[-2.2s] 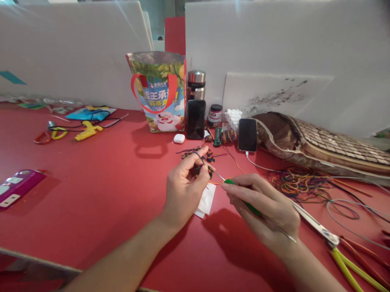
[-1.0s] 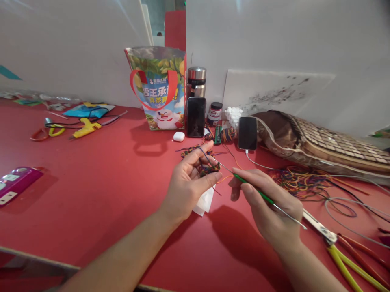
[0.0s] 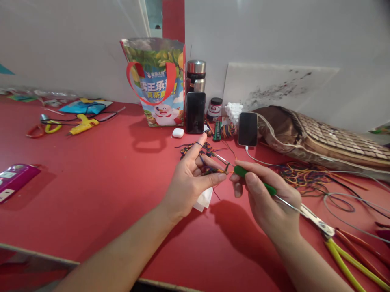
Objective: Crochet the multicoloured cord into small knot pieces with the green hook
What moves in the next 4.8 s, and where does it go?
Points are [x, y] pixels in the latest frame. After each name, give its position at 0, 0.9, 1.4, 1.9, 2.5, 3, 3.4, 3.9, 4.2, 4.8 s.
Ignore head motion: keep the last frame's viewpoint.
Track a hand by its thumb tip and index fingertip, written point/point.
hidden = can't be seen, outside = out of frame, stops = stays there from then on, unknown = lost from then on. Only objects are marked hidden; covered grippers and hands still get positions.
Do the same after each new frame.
green-handled crochet hook: [255, 180] [254, 173] [262, 181] [267, 183] [265, 201] [242, 206] [254, 207] [269, 183] [261, 183] [253, 176]
multicoloured cord crochet piece: [216, 170] [217, 173] [221, 179] [217, 174] [216, 172] [216, 171] [214, 170] [217, 176] [219, 180] [223, 169]
left hand: [231, 174]/[207, 135] [226, 173]/[213, 136] [230, 180]/[219, 141] [227, 173]/[211, 137] [225, 172]/[209, 145] [226, 170]/[210, 136] [220, 169]/[215, 134] [226, 177]/[226, 141] [234, 181]/[230, 143] [233, 171]/[227, 148]
right hand: [248, 177]/[238, 164] [256, 171]/[243, 161] [263, 161]/[246, 175] [261, 166]/[247, 173] [236, 189]/[229, 183] [222, 190]/[221, 178] [232, 188]/[225, 184] [250, 171]/[246, 181] [248, 171]/[244, 178] [256, 164]/[245, 166]

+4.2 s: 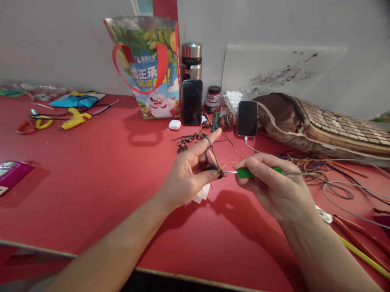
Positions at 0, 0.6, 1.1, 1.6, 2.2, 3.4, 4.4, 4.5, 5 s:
green-handled crochet hook: [259, 173] [251, 166] [245, 164] [247, 173] [245, 177] [252, 173] [255, 176] [251, 180] [247, 173]
multicoloured cord crochet piece: [216, 171] [219, 159] [214, 157] [216, 162] [217, 166] [219, 169] [218, 164] stops
left hand: [231, 172]/[227, 132] [230, 161]/[224, 138] [226, 159]/[214, 131] [232, 161]/[209, 127] [234, 166]/[207, 125] [234, 170]/[213, 131] [233, 168]/[207, 125] stops
right hand: [245, 161]/[242, 169] [255, 153]/[242, 156] [241, 160]/[235, 153] [235, 168]/[229, 157] [231, 174]/[225, 160] [245, 164]/[233, 160] [243, 166]/[233, 161] [239, 172]/[232, 160] [236, 169]/[228, 160]

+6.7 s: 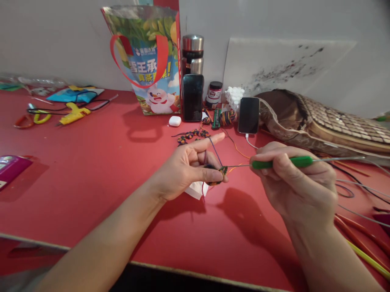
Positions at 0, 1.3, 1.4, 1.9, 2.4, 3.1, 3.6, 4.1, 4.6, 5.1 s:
green-handled crochet hook: [281, 163] [254, 158] [252, 159] [249, 161] [250, 165] [271, 162] [272, 161] [274, 162] [262, 176] [240, 191]
multicoloured cord crochet piece: [219, 173] [219, 160] [219, 161] [217, 163] [220, 164] [229, 182] [228, 180] [228, 180] [214, 166] [211, 160]
left hand: [233, 179]/[225, 134] [236, 166]/[226, 130] [235, 165]/[222, 126] [234, 171]/[218, 127] [237, 172]/[226, 135] [243, 195]/[238, 146] [242, 193]/[238, 145] [242, 193]/[236, 146] [232, 170]/[218, 142] [225, 161]/[218, 140]
right hand: [272, 156]/[263, 158] [249, 154]/[244, 147] [249, 153]/[241, 148] [244, 156]/[238, 151] [243, 162]/[239, 151] [267, 154]/[258, 162] [268, 151]/[260, 158] [268, 152]/[263, 160] [242, 169]/[235, 175] [226, 176]/[212, 165]

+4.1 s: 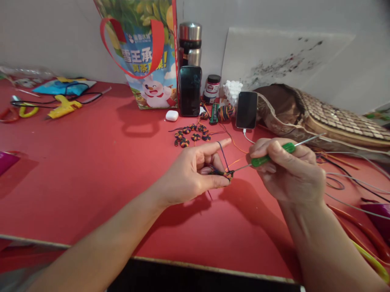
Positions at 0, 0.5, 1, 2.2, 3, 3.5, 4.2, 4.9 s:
green-handled crochet hook: [272, 155] [260, 169] [238, 185] [269, 163] [269, 161] [260, 157] [252, 155] [247, 161]
multicoloured cord crochet piece: [226, 174] [212, 160] [209, 154] [214, 167] [214, 163] [217, 161] [214, 150] [213, 155]
left hand: [240, 187]/[233, 140] [230, 164]/[216, 137] [223, 155]/[216, 134] [216, 169]/[216, 174] [217, 166]/[231, 140] [224, 161]/[232, 127] [228, 155]/[227, 130] [228, 158]/[219, 136]
right hand: [267, 145]/[261, 154] [240, 163]/[233, 168] [224, 170]/[210, 159] [253, 155]/[254, 157] [256, 150]/[257, 151] [256, 144]/[245, 148] [254, 145]/[243, 142] [247, 155]/[237, 151]

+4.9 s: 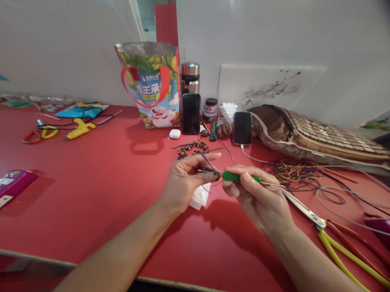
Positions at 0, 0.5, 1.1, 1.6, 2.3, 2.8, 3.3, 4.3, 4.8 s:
green-handled crochet hook: [241, 178] [237, 170] [237, 179] [238, 174] [242, 172] [246, 173] [251, 173] [253, 171] [239, 170]
multicoloured cord crochet piece: [213, 173] [213, 164] [212, 169] [211, 169] [206, 168] [204, 167] [205, 168] [207, 170] [210, 167]
left hand: [226, 176]/[218, 155] [221, 165]/[215, 154] [223, 165]/[213, 157] [218, 167]/[213, 150] [215, 166]/[210, 149] [213, 165]/[208, 147] [216, 166]/[211, 148] [217, 168]/[214, 151] [222, 166]/[217, 154]
right hand: [240, 173]/[233, 170] [237, 163]/[227, 161] [231, 175]/[225, 164] [237, 170]/[230, 162] [242, 167]/[233, 161] [244, 167]/[238, 163] [246, 167]/[242, 164] [251, 164]/[243, 164] [242, 160]/[231, 159]

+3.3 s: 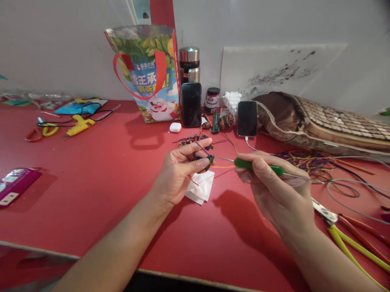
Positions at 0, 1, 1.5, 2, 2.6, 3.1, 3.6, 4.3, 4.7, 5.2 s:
green-handled crochet hook: [258, 167] [260, 165] [243, 163] [240, 166] [244, 171] [250, 168] [262, 167] [267, 169] [259, 184] [252, 190]
multicoloured cord crochet piece: [206, 162] [208, 165] [211, 161] [213, 164] [218, 166] [223, 179] [226, 184] [221, 179] [217, 175] [211, 167]
left hand: [218, 160]/[213, 141] [219, 162]/[216, 143] [224, 160]/[219, 146] [221, 159]/[211, 134] [228, 163]/[212, 135] [234, 182]/[229, 146] [230, 184]/[236, 151] [226, 179]/[226, 150] [225, 173]/[222, 155] [219, 166]/[213, 147]
right hand: [252, 161]/[247, 157] [258, 157]/[249, 157] [247, 152]/[235, 152] [238, 162]/[230, 155] [236, 170]/[233, 154] [252, 149]/[240, 163] [263, 143]/[253, 165] [260, 146]/[255, 165] [248, 171]/[235, 183] [225, 183]/[215, 171]

